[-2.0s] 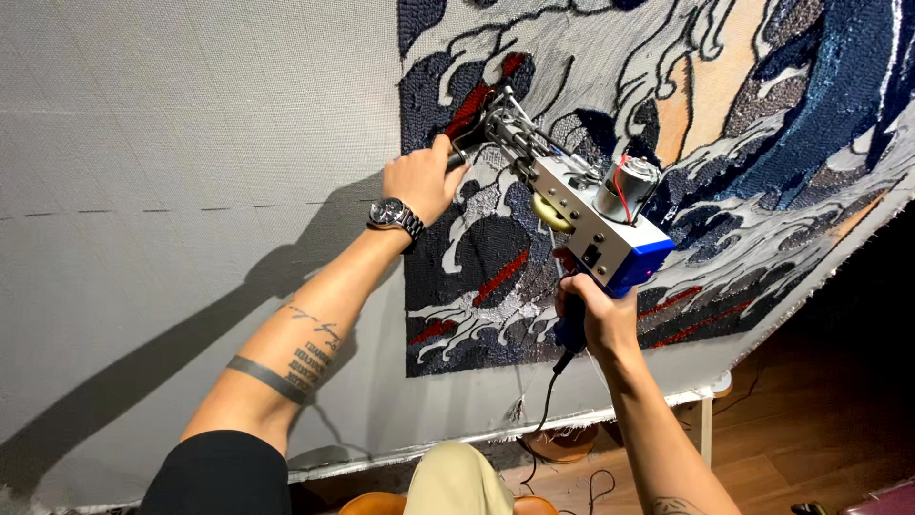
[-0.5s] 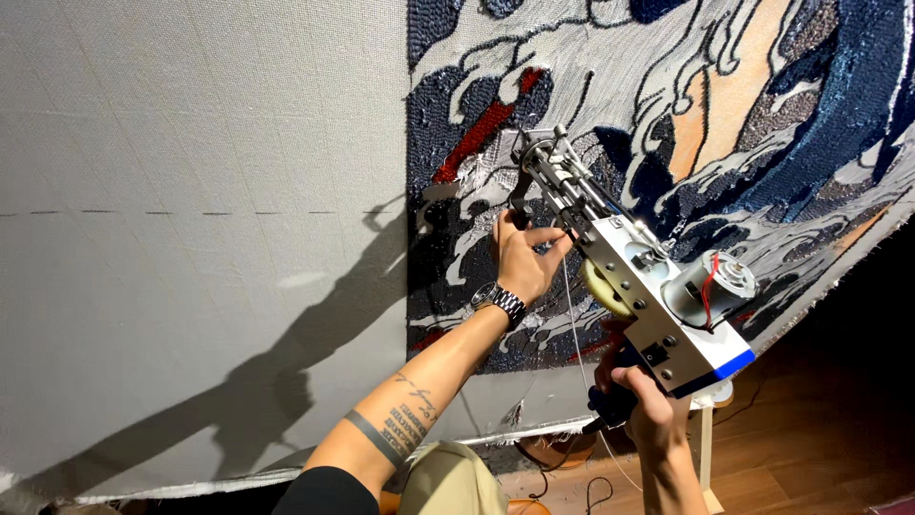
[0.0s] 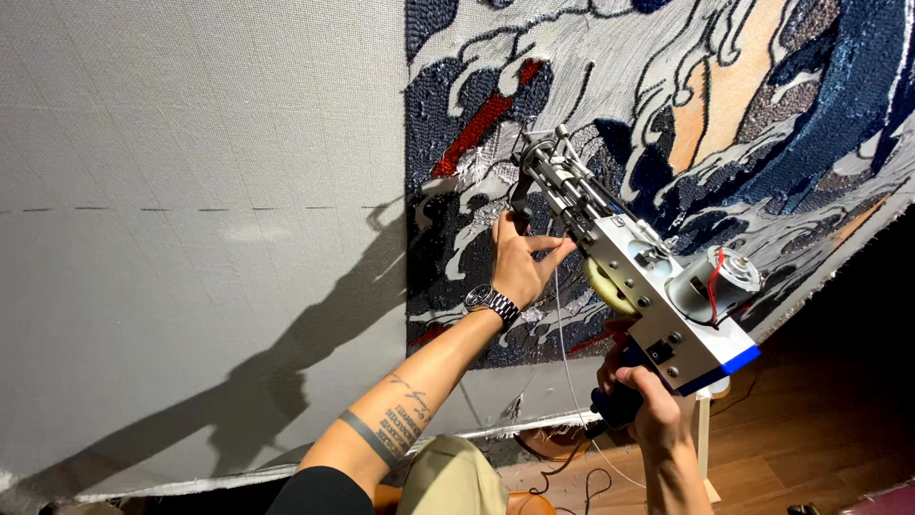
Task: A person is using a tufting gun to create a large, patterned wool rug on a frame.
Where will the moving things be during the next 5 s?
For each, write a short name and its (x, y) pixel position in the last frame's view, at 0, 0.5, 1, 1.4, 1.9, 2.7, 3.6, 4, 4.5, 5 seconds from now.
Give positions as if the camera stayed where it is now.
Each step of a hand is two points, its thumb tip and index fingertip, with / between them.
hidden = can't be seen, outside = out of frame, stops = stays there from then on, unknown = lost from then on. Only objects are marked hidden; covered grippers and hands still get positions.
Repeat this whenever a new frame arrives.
silver and blue tufting gun: (639, 283) (631, 280) (619, 275) (609, 261) (584, 234) (580, 221) (583, 213) (586, 209) (588, 218) (615, 244)
left hand: (576, 244)/(565, 247) (563, 259)/(556, 255) (563, 274)/(549, 255) (560, 272)/(546, 258) (485, 224)/(462, 215) (463, 195)/(438, 192) (462, 177)/(434, 175) (464, 170)/(436, 168) (490, 195)/(472, 174) (540, 213)/(542, 216)
right hand: (623, 371)/(606, 335) (619, 369)/(603, 333) (611, 364)/(599, 339) (603, 352)/(592, 333) (580, 322)/(581, 315) (576, 311)/(572, 302) (574, 303)/(568, 294) (575, 303)/(568, 290) (576, 306)/(576, 315) (604, 328)/(592, 292)

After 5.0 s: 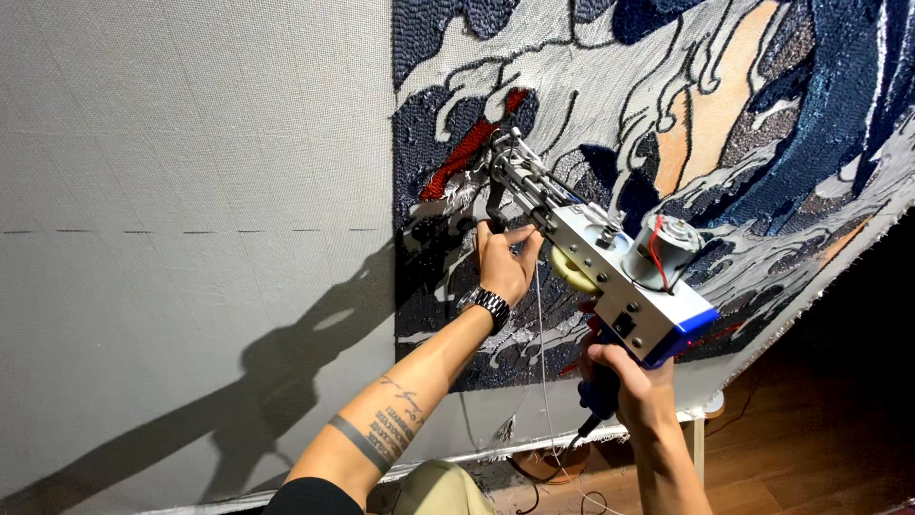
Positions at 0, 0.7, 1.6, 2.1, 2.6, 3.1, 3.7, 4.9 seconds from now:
silver and blue tufting gun: (605, 262) (626, 300) (637, 311) (632, 323) (628, 325) (628, 331) (647, 339) (648, 353)
left hand: (531, 231)/(533, 234) (555, 252)/(552, 261) (495, 183)/(489, 169) (489, 180)/(486, 174) (495, 241)/(487, 245) (489, 172)/(487, 177) (492, 252)/(490, 241) (481, 175)/(484, 170)
right hand: (594, 347)/(582, 311) (609, 391)/(609, 357) (625, 411)/(605, 376) (625, 423)/(612, 389) (620, 428)/(603, 394) (619, 438)/(598, 393) (638, 444)/(612, 402) (639, 464)/(619, 420)

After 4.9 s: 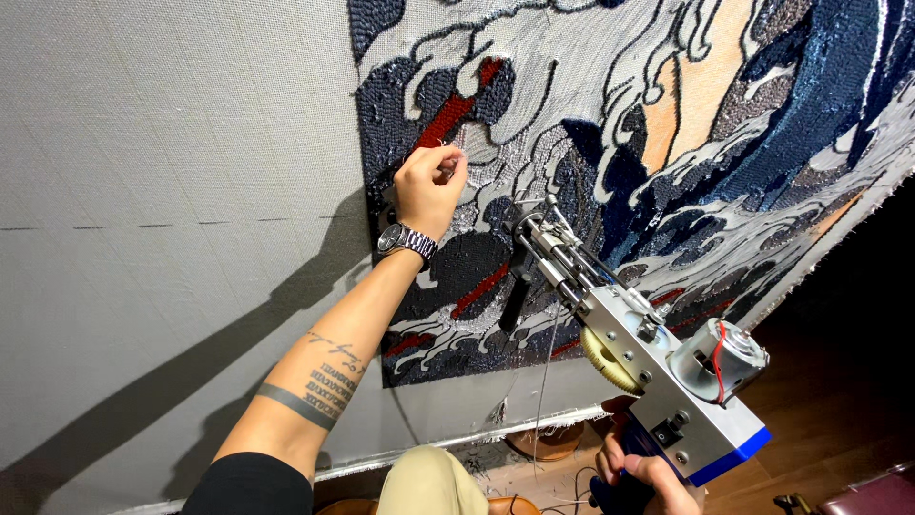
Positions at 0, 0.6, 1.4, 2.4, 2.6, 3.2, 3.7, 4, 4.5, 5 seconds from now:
silver and blue tufting gun: (638, 340) (615, 296) (602, 276) (608, 284) (615, 289) (603, 272) (575, 253) (551, 258) (591, 275) (585, 263)
left hand: (460, 160)/(463, 155) (485, 226)/(498, 231) (498, 232)/(512, 250) (490, 215)/(511, 234) (501, 221)/(504, 253) (493, 213)/(512, 233) (459, 175)/(484, 202) (445, 149)/(454, 184) (457, 148)/(464, 182) (458, 151)/(460, 189)
right hand: (628, 454)/(609, 409) (617, 403)/(600, 365) (605, 381)/(595, 342) (612, 389)/(603, 340) (622, 395)/(609, 349) (613, 375)/(601, 334) (576, 349)/(571, 327) (555, 337)/(570, 303) (600, 372)/(600, 340) (590, 362)/(587, 323)

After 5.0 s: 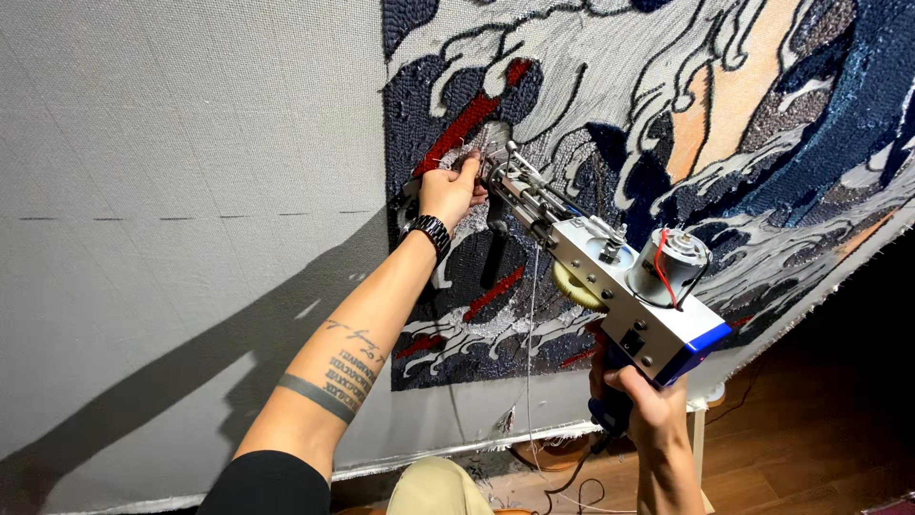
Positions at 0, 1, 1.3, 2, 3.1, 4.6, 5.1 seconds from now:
silver and blue tufting gun: (606, 272) (590, 259) (604, 273) (595, 258) (616, 285) (586, 258) (565, 256)
left hand: (480, 154)/(480, 192) (476, 151)/(476, 191) (476, 154)/(481, 184) (479, 154)/(476, 194) (478, 183)/(490, 190) (495, 207)/(469, 184) (451, 194)/(435, 192)
right hand: (608, 373)/(605, 334) (596, 352)/(595, 318) (606, 374)/(608, 339) (597, 355)/(591, 317) (619, 391)/(605, 347) (588, 353)/(583, 323) (556, 355)/(554, 360)

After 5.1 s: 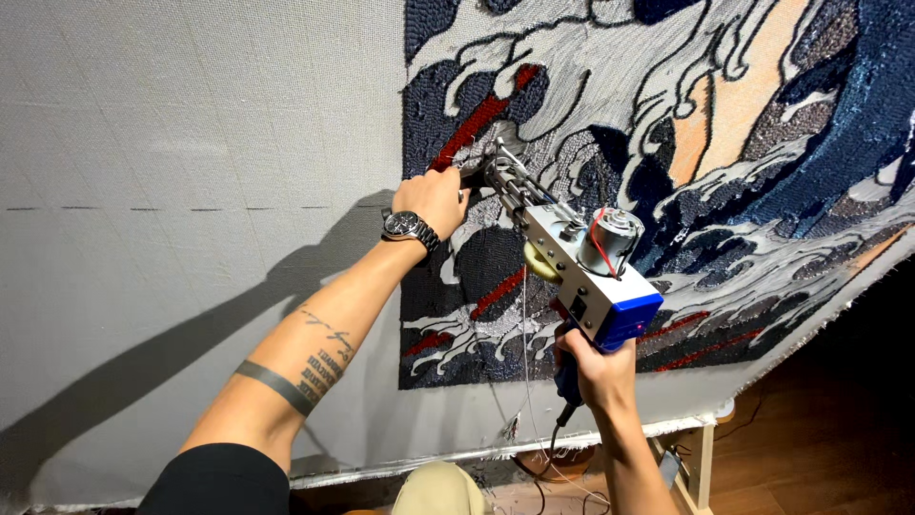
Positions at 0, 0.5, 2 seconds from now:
silver and blue tufting gun: (572, 255) (574, 248) (635, 300)
left hand: (464, 193)/(449, 192) (465, 182)/(451, 182) (506, 175)/(501, 159)
right hand: (559, 347)/(557, 352) (557, 332)/(552, 335) (621, 396)/(622, 352)

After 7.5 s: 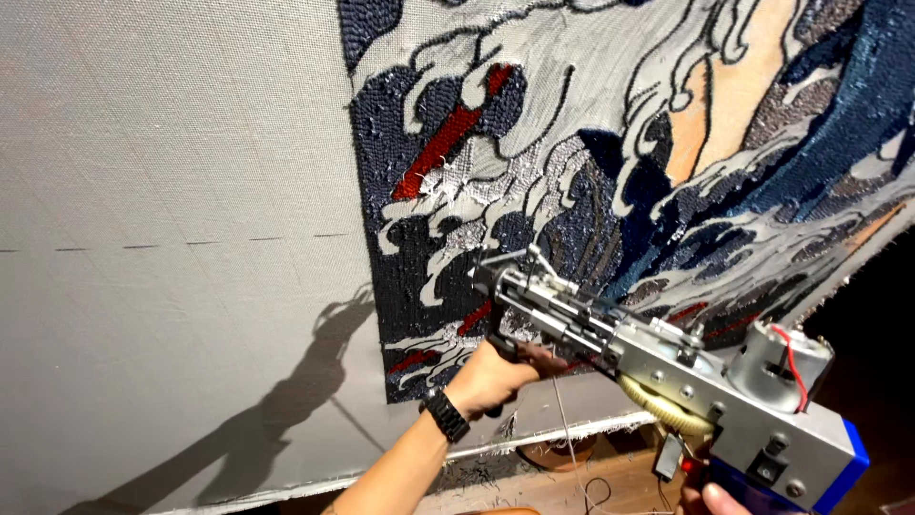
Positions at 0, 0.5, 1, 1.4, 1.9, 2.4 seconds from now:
silver and blue tufting gun: (683, 383) (684, 393) (683, 387) (654, 349) (622, 299) (609, 283)
left hand: (569, 367)/(555, 367) (550, 364)/(544, 363) (540, 371)/(540, 374) (521, 312)/(489, 334) (485, 262)/(454, 290) (480, 256)/(453, 280)

